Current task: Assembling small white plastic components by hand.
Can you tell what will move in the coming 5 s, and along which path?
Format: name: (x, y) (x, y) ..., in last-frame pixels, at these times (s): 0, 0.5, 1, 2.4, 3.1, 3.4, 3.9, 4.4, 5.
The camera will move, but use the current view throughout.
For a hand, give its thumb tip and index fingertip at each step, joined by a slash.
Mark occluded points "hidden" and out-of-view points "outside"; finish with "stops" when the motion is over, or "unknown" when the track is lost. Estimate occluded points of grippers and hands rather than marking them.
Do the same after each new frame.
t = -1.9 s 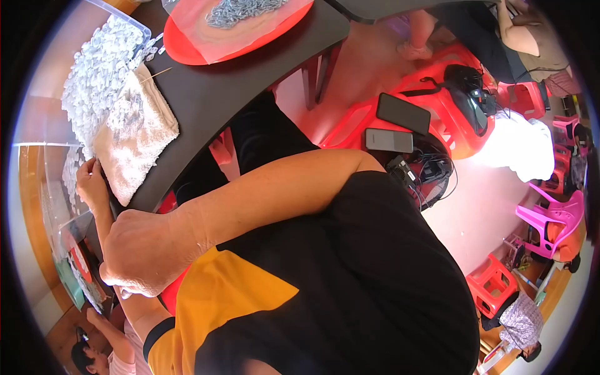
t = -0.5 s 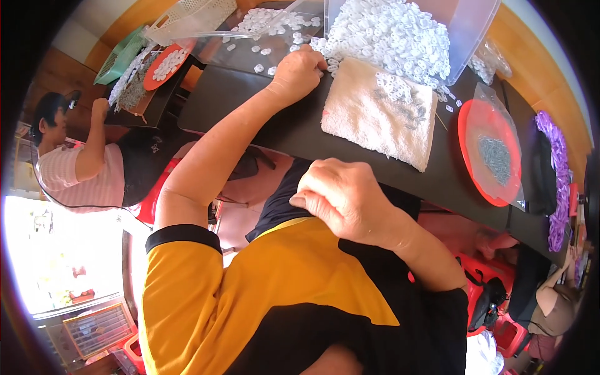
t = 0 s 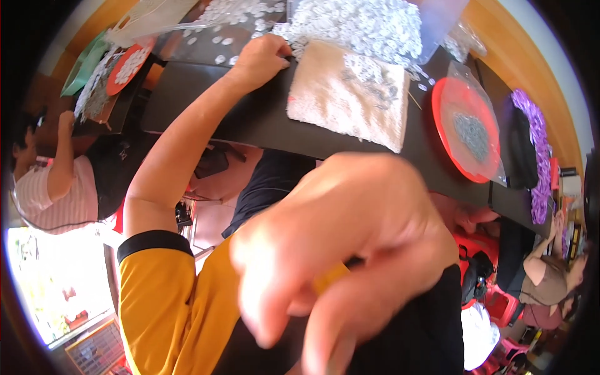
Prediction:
small flat white plastic insert: hidden hidden (410, 73) (342, 46) (329, 80) (329, 80) (329, 80) (329, 82) (339, 47)
left hand: (285, 63)/(286, 52) (280, 62)/(280, 52) (283, 66)/(276, 61) (311, 63)/(305, 61) (340, 46)/(340, 58) (336, 49)/(335, 58) (339, 59)/(343, 57) (324, 85)/(333, 81) (336, 50)/(334, 46)
right hand: (307, 367)/(302, 323) outside/(358, 368) (412, 71)/(415, 71) (345, 47)/(344, 44) (359, 54)/(351, 34) (356, 55)/(352, 45) (361, 49)/(360, 45) stops

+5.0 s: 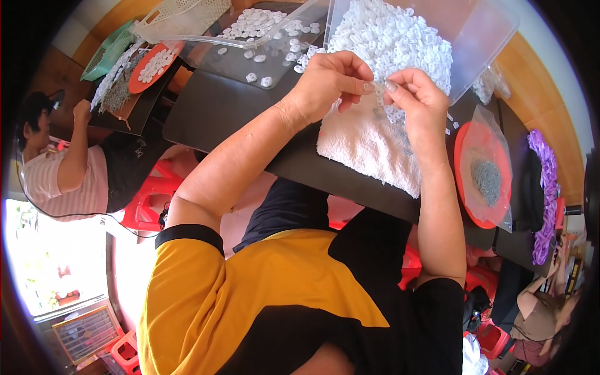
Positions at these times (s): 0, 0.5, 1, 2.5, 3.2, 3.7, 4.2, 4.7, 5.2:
small flat white plastic insert: (374, 86) (384, 88) (380, 80) (376, 80) (374, 78) (372, 79) (374, 79) (374, 84) (339, 33)
left hand: (369, 87)/(368, 82) (379, 97)/(379, 85) (374, 84)/(371, 81) (372, 82)/(375, 78) (369, 80)/(372, 77) (370, 83)/(373, 81) (369, 80)/(371, 76) (370, 85)/(368, 88) (340, 38)/(341, 39)
right hand: (390, 86)/(389, 83) (395, 82)/(394, 79) (387, 84)/(384, 83) (383, 87)/(386, 86) (383, 85)/(386, 86) (379, 83)/(378, 87) (383, 81)/(379, 84) (379, 85)/(377, 87) (355, 103)/(353, 98)

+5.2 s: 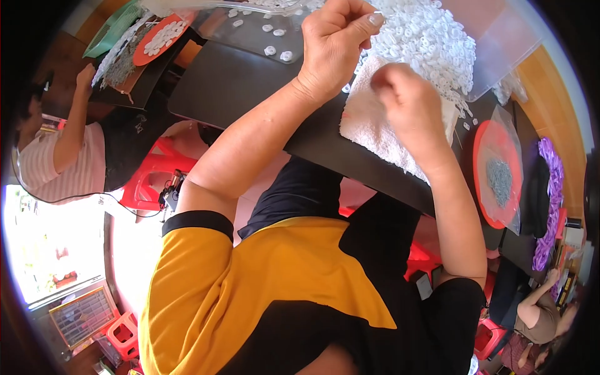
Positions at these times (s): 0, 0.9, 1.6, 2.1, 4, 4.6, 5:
small flat white plastic insert: (378, 12) (365, 8) (392, 46) (399, 59) hidden hidden hidden
white oval plastic shell: hidden hidden (420, 63) (413, 64) (407, 86) hidden hidden
left hand: (375, 18)/(376, 20) (364, 10)/(363, 11) (389, 46)/(387, 50) (397, 58)/(393, 64) (417, 107)/(408, 83) outside (398, 79)/(400, 74)
right hand: (382, 87)/(379, 82) (346, 87)/(343, 83) (425, 63)/(419, 53) (419, 64)/(416, 54) (419, 81)/(409, 93) (461, 61)/(448, 70) (461, 60)/(449, 68)

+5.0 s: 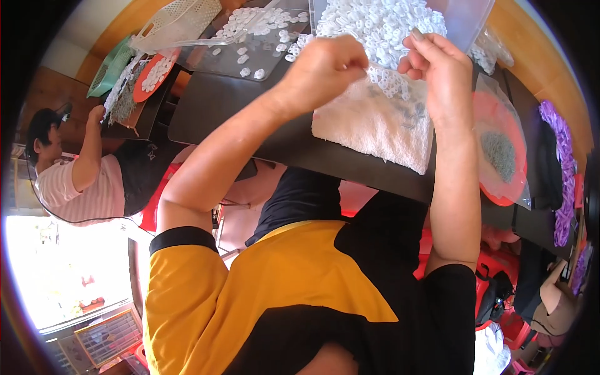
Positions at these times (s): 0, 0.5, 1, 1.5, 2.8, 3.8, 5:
left hand: (359, 70)/(361, 65) (367, 84)/(365, 83) (360, 66)/(363, 67) (361, 91)/(362, 87) (371, 58)/(373, 61) (366, 77)/(363, 72) (392, 60)/(389, 52)
right hand: (413, 32)/(406, 45) (403, 38)/(399, 51) (387, 61)/(383, 58) (389, 60)/(385, 57) (391, 55)/(390, 51) (395, 50)/(395, 51) (397, 46)/(397, 46)

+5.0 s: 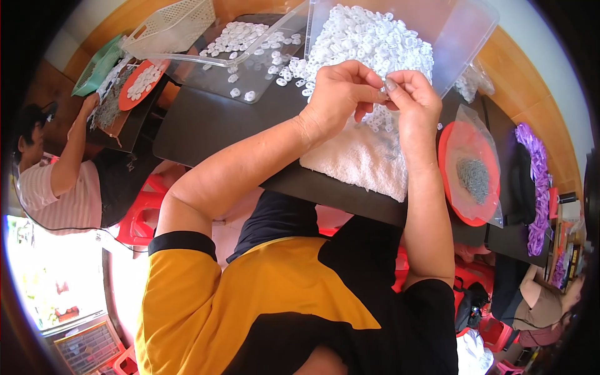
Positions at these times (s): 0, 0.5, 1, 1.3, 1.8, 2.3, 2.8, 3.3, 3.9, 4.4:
small flat white plastic insert: (383, 90) (380, 87) (376, 85) (374, 83) (369, 87) (364, 82) (368, 82) (367, 89) hidden hidden
left hand: (383, 94)/(381, 86) (380, 95)/(378, 93) (370, 83)/(368, 83) (368, 83)/(367, 82) (366, 87)/(363, 87) (364, 84)/(361, 84) (365, 86)/(362, 84) (363, 90)/(363, 89) (350, 75)/(348, 75) (345, 73)/(344, 72)
right hand: (389, 80)/(389, 80) (385, 90)/(379, 88) (386, 84)/(383, 83) (383, 85)/(380, 84) (375, 88)/(373, 89) (380, 84)/(376, 81) (376, 86)/(371, 87) (369, 91)/(364, 97) (381, 58)/(371, 50) (376, 58)/(366, 50)

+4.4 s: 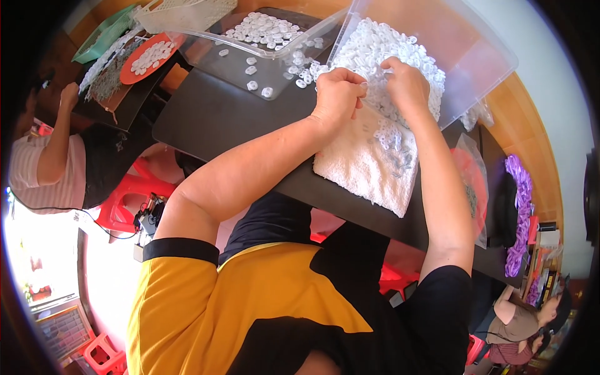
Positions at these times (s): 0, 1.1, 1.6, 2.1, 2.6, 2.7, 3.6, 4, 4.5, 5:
white oval plastic shell: hidden hidden hidden (403, 94) (399, 100) (399, 100) (395, 102) (398, 110) (398, 118) (397, 118)
left hand: (365, 88)/(364, 86) (364, 82)/(364, 80) (360, 79)/(366, 80) (378, 85)/(378, 87) (386, 99)/(385, 99) (386, 99)/(385, 99) (391, 105)/(388, 102) (396, 117)/(399, 101) (398, 132)/(399, 112) (399, 135)/(396, 112)
right hand: (393, 77)/(385, 68) (395, 91)/(391, 84) (355, 108)/(352, 104) (404, 95)/(401, 93) (405, 103)/(399, 100) (406, 104)/(399, 100) (401, 106)/(396, 102) (409, 109)/(403, 107) (411, 112)/(404, 113) (407, 113)/(397, 121)

